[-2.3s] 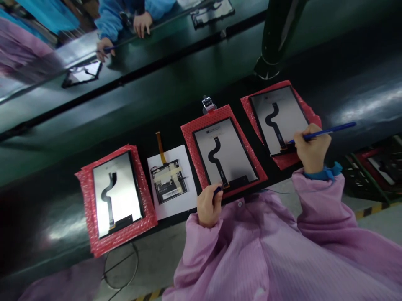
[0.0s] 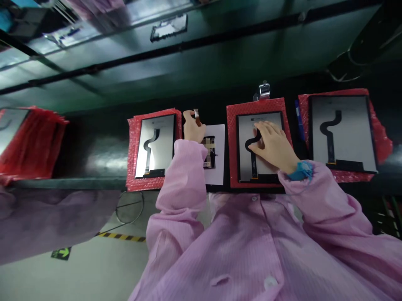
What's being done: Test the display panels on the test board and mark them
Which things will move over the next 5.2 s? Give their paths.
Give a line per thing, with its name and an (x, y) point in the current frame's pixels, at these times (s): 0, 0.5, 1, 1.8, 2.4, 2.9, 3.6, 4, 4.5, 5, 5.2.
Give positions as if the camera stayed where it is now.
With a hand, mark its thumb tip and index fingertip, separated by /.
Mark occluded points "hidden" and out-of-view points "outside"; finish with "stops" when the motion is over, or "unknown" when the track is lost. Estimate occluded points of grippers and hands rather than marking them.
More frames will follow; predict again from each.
orange flex cable: (198, 119) (202, 114) (204, 115) (217, 137) (220, 144) (220, 144) (218, 142) (210, 142) (212, 138) stops
left hand: (200, 126)/(195, 112) (202, 110)/(200, 105) (207, 112)/(213, 115) (223, 138)/(224, 142) (224, 143)/(223, 149) (226, 143)/(223, 150) (227, 147)/(224, 151) (213, 136)/(215, 137) (216, 167)/(214, 157) (219, 169)/(220, 159) (243, 176)/(245, 165)
right hand: (251, 144)/(252, 126) (241, 131)/(233, 137) (231, 146)/(233, 154) (232, 142)/(236, 148) (230, 145)/(234, 149) (231, 145)/(233, 150) (228, 146)/(232, 152) (232, 137)/(230, 142) (248, 126)/(245, 128) (279, 158)/(280, 150) (279, 166)/(286, 152)

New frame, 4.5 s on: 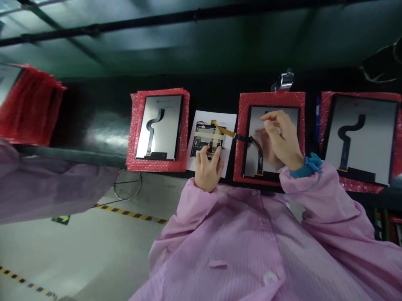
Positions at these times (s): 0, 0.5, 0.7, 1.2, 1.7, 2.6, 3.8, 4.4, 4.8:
display panel with black flex cable: (271, 144) (271, 145) (272, 144) (251, 141) (218, 131) (251, 126) (250, 131) (248, 131) (245, 128)
left hand: (221, 158)/(220, 147) (224, 161)/(226, 151) (248, 172)/(252, 160) (230, 139)/(242, 122) (209, 138)/(218, 133) (215, 141)/(231, 124) (215, 144)/(238, 133) (209, 140)/(226, 128) (207, 142)/(229, 130)
right hand: (265, 119)/(260, 121) (290, 158)/(292, 150) (288, 166)/(298, 153) (270, 183)/(271, 146) (230, 174)/(225, 148) (226, 154)/(247, 91) (324, 93)/(319, 95) (326, 94)/(317, 100) (305, 183)/(306, 195)

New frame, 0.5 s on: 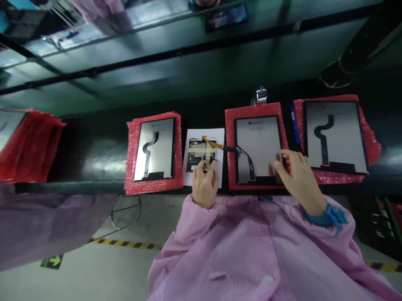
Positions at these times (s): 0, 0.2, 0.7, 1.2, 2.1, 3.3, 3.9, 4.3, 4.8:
display panel with black flex cable: (259, 150) (260, 150) (237, 150) (208, 145) (237, 137) (237, 141) (236, 141) (233, 139) (231, 139)
left hand: (218, 171)/(219, 162) (241, 178)/(243, 167) (217, 151)/(225, 135) (199, 152)/(207, 147) (205, 155)/(218, 137) (205, 157)/(226, 144) (200, 155)/(215, 141) (199, 156)/(218, 143) unknown
right hand: (276, 160)/(277, 153) (276, 168)/(283, 155) (251, 184)/(249, 153) (221, 182)/(215, 160) (215, 164)/(223, 111) (286, 104)/(283, 106) (286, 106)/(282, 110) (284, 180)/(286, 191) (244, 133)/(249, 142)

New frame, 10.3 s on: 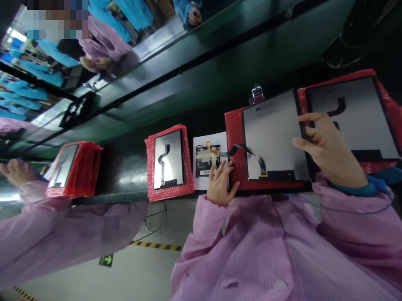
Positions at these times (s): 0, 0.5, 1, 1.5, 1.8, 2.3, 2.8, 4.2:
display panel with black flex cable: (275, 140) (257, 146) (257, 145) (257, 145) (257, 145) (256, 144) (257, 140) hidden
red bubble wrap sleeve: (264, 150) (264, 150) (264, 150) (264, 150) (264, 150) (256, 143) (258, 138) hidden
orange flex cable: (212, 150) (212, 150) (220, 145) (221, 147) (221, 146) (208, 129) stops
left hand: (238, 181)/(234, 167) (224, 170)/(225, 165) (221, 146)/(222, 149) (223, 146)/(223, 151) (221, 144)/(221, 150) (249, 170)/(234, 149) (257, 176)/(234, 151) unknown
right hand: (290, 139)/(294, 122) (258, 138)/(257, 130) (229, 148)/(229, 151) (228, 149)/(229, 152) (227, 147)/(229, 151) (267, 104)/(268, 102) (269, 89)/(272, 93) (243, 122)/(243, 124)

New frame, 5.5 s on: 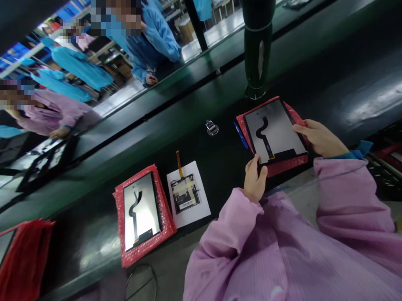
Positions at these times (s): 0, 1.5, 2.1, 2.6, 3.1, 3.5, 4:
display panel with black flex cable: (274, 132) (224, 165) stops
red bubble wrap sleeve: (273, 136) (226, 168) (223, 164) stops
orange flex cable: (180, 164) (180, 164) (180, 164) (174, 158) (177, 161) (178, 161) (185, 165)
left hand: (266, 165)/(262, 156) (210, 172)/(200, 160) (181, 166)/(174, 157) (176, 158)/(170, 154) (178, 159)/(178, 157) (180, 162)/(188, 159) (186, 163)/(190, 163)

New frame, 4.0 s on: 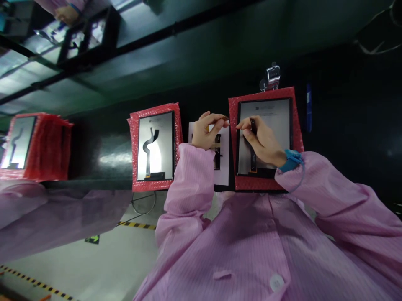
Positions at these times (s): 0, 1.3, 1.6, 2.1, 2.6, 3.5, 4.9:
orange flex cable: (220, 122) (224, 134) (225, 135) (225, 137) (225, 137) (220, 130) (220, 130)
left hand: (222, 120)/(227, 121) (230, 135)/(228, 141) (230, 135)/(228, 142) (232, 137)/(227, 143) (232, 139)/(229, 143) (204, 153)/(205, 147) (247, 169)/(241, 154)
right hand: (245, 129)/(241, 132) (238, 134)/(237, 139) (237, 135)/(236, 140) (235, 136)/(236, 141) (234, 137)/(234, 141) (250, 121)/(242, 125) (310, 150)/(304, 132)

